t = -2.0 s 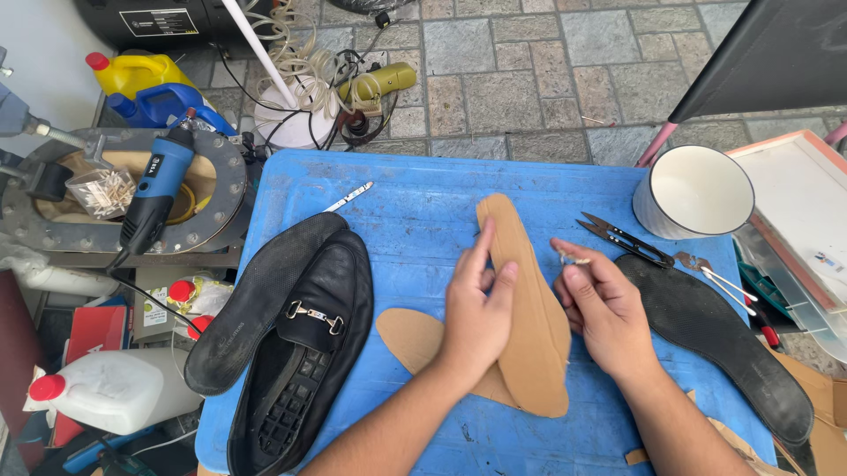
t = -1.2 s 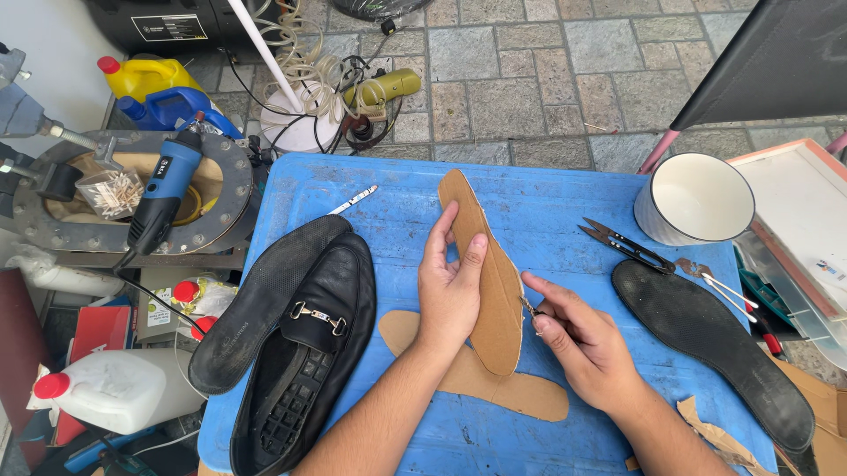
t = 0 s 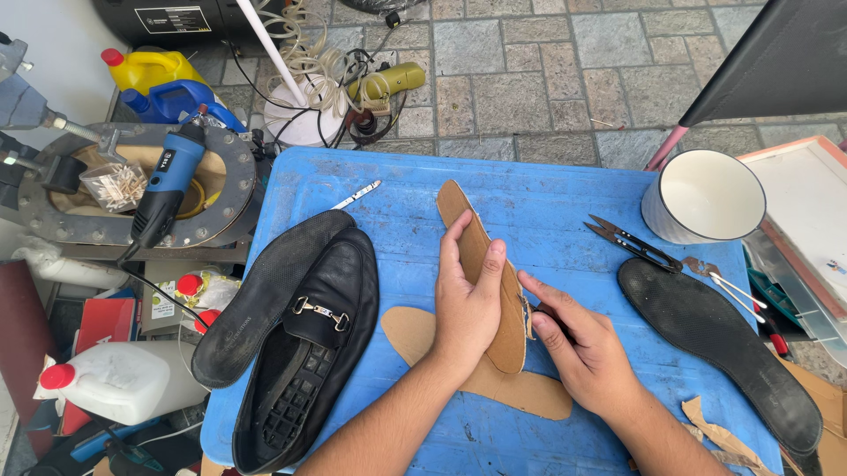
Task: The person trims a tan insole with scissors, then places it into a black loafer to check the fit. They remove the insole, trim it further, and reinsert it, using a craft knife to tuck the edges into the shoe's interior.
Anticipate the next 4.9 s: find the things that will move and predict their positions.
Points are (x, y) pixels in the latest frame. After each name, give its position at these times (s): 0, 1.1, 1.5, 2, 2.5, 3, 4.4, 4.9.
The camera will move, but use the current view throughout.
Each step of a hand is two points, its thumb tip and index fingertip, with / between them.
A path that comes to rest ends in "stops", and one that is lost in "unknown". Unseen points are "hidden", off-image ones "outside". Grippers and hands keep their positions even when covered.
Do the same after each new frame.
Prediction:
tan cardboard insole with crease: (487, 275) (489, 276) (491, 279) (497, 280) (496, 274) (497, 272) (510, 316) (508, 331)
silver craft knife: (544, 313) (542, 310) (541, 309) (543, 304) (545, 304) (546, 304) (563, 293) (550, 310)
left hand: (499, 246)/(469, 215) (496, 250)/(467, 213) (491, 245)/(471, 212) (501, 252)/(476, 214) (500, 251)/(475, 212) (502, 249)/(482, 210) (510, 259)/(495, 217) (512, 255)/(517, 247)
right hand: (534, 322)/(526, 277) (535, 321)/(526, 291) (537, 319)/(525, 284) (542, 314)/(533, 290) (543, 318)/(533, 284) (543, 316)/(531, 273) (562, 303)/(549, 273) (543, 319)/(538, 273)

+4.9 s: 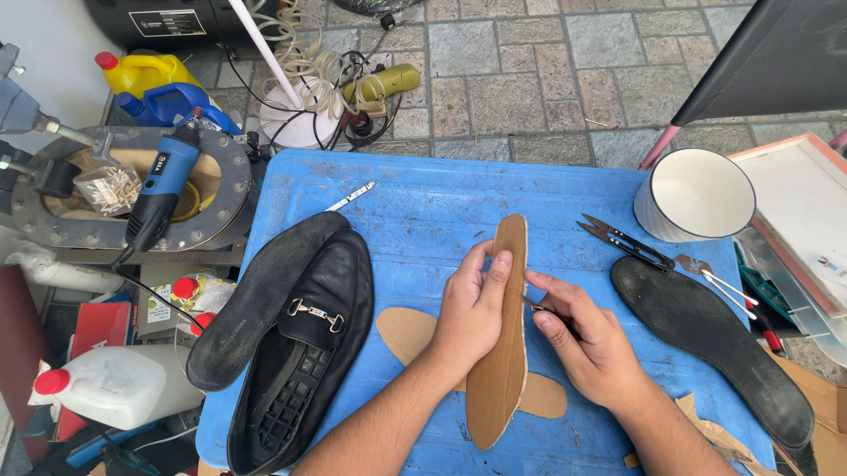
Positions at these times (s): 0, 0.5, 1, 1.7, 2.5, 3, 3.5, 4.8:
tan cardboard insole with crease: (503, 332) (505, 333) (522, 333) (532, 348) (546, 339) (586, 269) (508, 259) (209, 420)
silver craft knife: (544, 311) (545, 307) (591, 271) (574, 291) (590, 278) (669, 266) (618, 275) (526, 320)
left hand: (506, 256)/(511, 248) (506, 259)/(504, 245) (526, 274)/(518, 258) (503, 253)/(520, 234) (505, 256)/(514, 256) (508, 308)/(511, 276) (435, 211)/(435, 200) (172, 437)/(147, 407)
right hand: (538, 320)/(532, 274) (538, 316)/(534, 282) (594, 276)/(589, 248) (554, 305)/(545, 304) (572, 287)/(562, 287) (644, 263)/(656, 261) (647, 292)/(603, 278) (533, 192)/(529, 182)

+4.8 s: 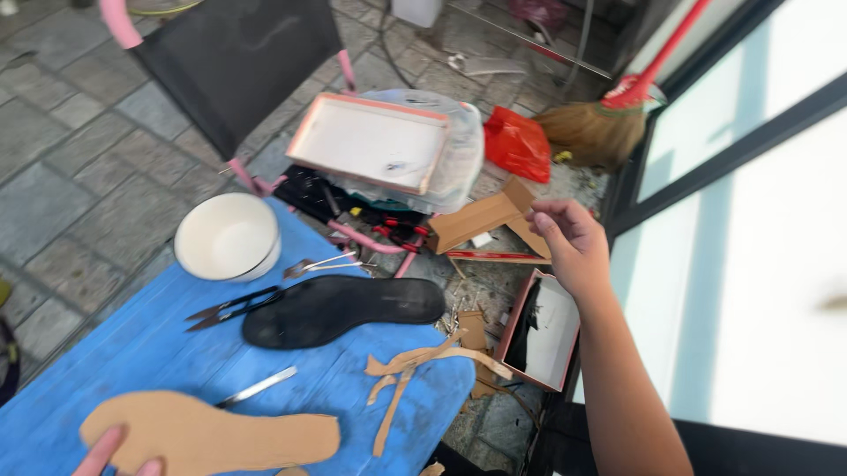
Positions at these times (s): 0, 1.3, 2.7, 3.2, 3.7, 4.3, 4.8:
tan cardboard insole with crease: (209, 435) (370, 358) (596, 358) (530, 390) (504, 393) (532, 370) (499, 375)
black loafer with metal buckle: hidden hidden (484, 355) (479, 352) (478, 352) (472, 363) (464, 362)
left hand: (172, 452)/(148, 420) (343, 323)/(329, 288) (479, 366)/(476, 298) (461, 350)/(476, 300) (475, 340)/(479, 304) (444, 418)/(477, 307) (449, 412)/(481, 336)
right hand: (540, 219)/(536, 209) (723, 378)/(732, 381) (617, 411)/(611, 322) (557, 444)/(558, 369) (520, 438)/(540, 394) (551, 412)/(527, 355) (510, 418)/(500, 354)

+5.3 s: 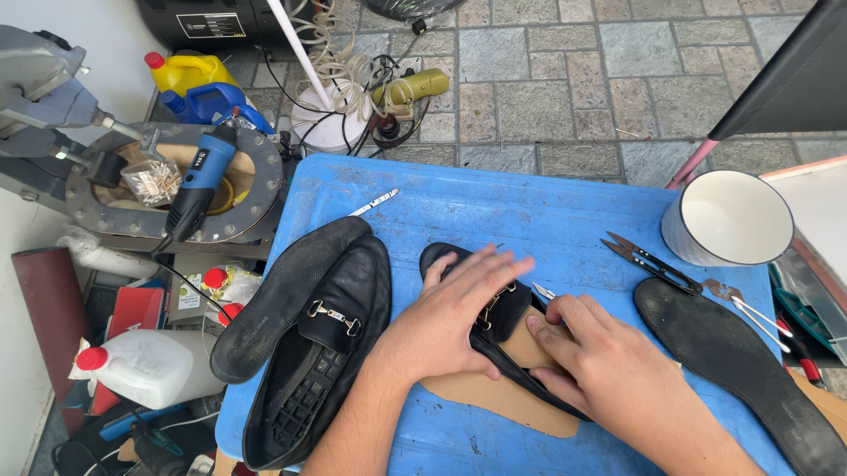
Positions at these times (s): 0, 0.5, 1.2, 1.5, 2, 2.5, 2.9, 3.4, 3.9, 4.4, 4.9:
tan cardboard insole with crease: (532, 346) (560, 356) (550, 355) (525, 353) (519, 356) (528, 342) (534, 347) (436, 393) (445, 363) (422, 320) (415, 259)
tan cardboard insole: (490, 394) (490, 394) (490, 394) (490, 394) (490, 394) (490, 394) (490, 394) (490, 394) (490, 394) (479, 357) (540, 401)
black loafer with metal buckle: (506, 331) (507, 327) (507, 336) (491, 335) (493, 328) (492, 323) (492, 323) (470, 329) (475, 319) (482, 277) (482, 277)
left hand: (492, 384)/(525, 263) (465, 364)/(456, 225) (516, 354)/(506, 261) (482, 297)/(484, 243) (504, 303)/(476, 232) (481, 309)/(484, 236) (486, 294)/(494, 260) (478, 330)/(483, 300) (422, 442)/(420, 358) (430, 404)/(380, 336) (416, 314)/(387, 286)
right hand: (544, 382)/(532, 320) (596, 408)/(576, 338) (558, 369)/(550, 333) (557, 393)/(534, 340) (546, 439)/(523, 361) (545, 389)/(535, 350) (597, 405)/(574, 379) (536, 345)/(517, 280) (519, 345)/(521, 266) (507, 363)/(531, 328) (605, 453)/(542, 355)

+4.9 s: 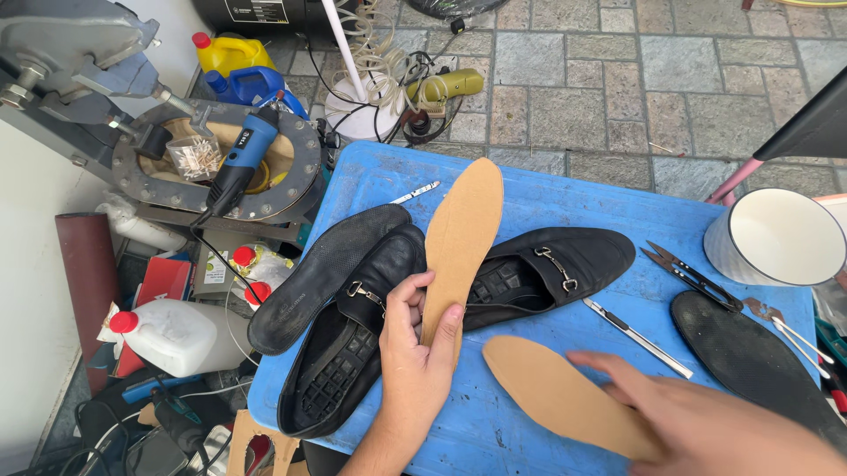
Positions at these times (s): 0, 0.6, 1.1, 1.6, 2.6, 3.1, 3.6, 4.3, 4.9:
tan cardboard insole with crease: (459, 254) (524, 263) (575, 285) (536, 295) (572, 352) (694, 169) (542, 229) (509, 246) (512, 264)
tan cardboard insole: (582, 405) (579, 289) (585, 292) (576, 303) (630, 368) stops
black loafer with metal buckle: (527, 278) (527, 278) (527, 278) (527, 278) (527, 278) (535, 263) (530, 251) stops
black thread snip scissors: (692, 276) (692, 276) (692, 276) (692, 276) (692, 276) (692, 276) (692, 276) (668, 280) (611, 345)
left hand: (455, 308)/(428, 278) (536, 322)/(535, 287) (576, 349)/(562, 278) (550, 328)/(527, 298) (544, 351)/(548, 314) (485, 294)/(454, 299) (550, 311)/(525, 273) (557, 288)/(536, 259) (564, 297)/(529, 275)
right hand: (637, 467)/(575, 363) (588, 323)/(592, 291) (575, 333)/(582, 299) (591, 316)/(611, 280) (637, 330)/(625, 321) (774, 250)/(781, 237) (624, 296)/(628, 282) (664, 291)/(671, 268) (617, 323)/(590, 297)

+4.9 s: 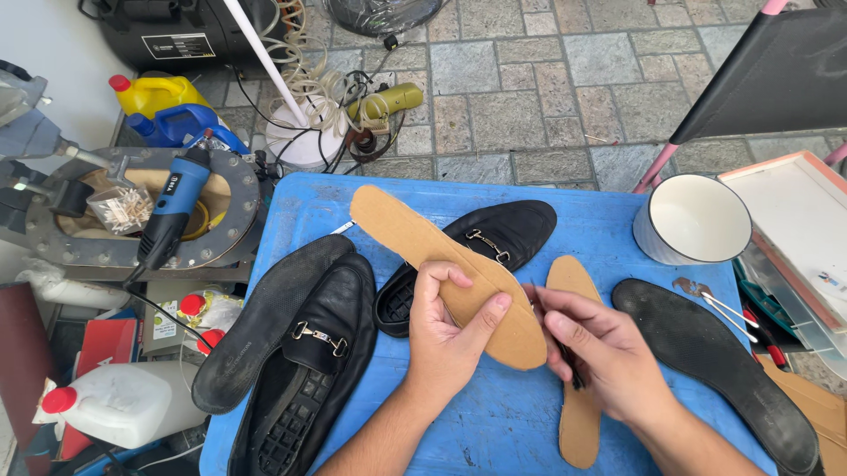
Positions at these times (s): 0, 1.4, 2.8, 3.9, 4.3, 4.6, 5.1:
tan cardboard insole with crease: (450, 275) (457, 284) (475, 289) (478, 291) (481, 290) (482, 292) (486, 286)
left hand: (504, 300)/(467, 284) (511, 320)/(471, 312) (520, 326)/(482, 317) (527, 332)/(490, 322) (532, 336)/(494, 326) stops
right hand: (560, 317)/(535, 294) (542, 349)/(535, 326) (549, 347)/(540, 331) (551, 346)/(541, 330) stops

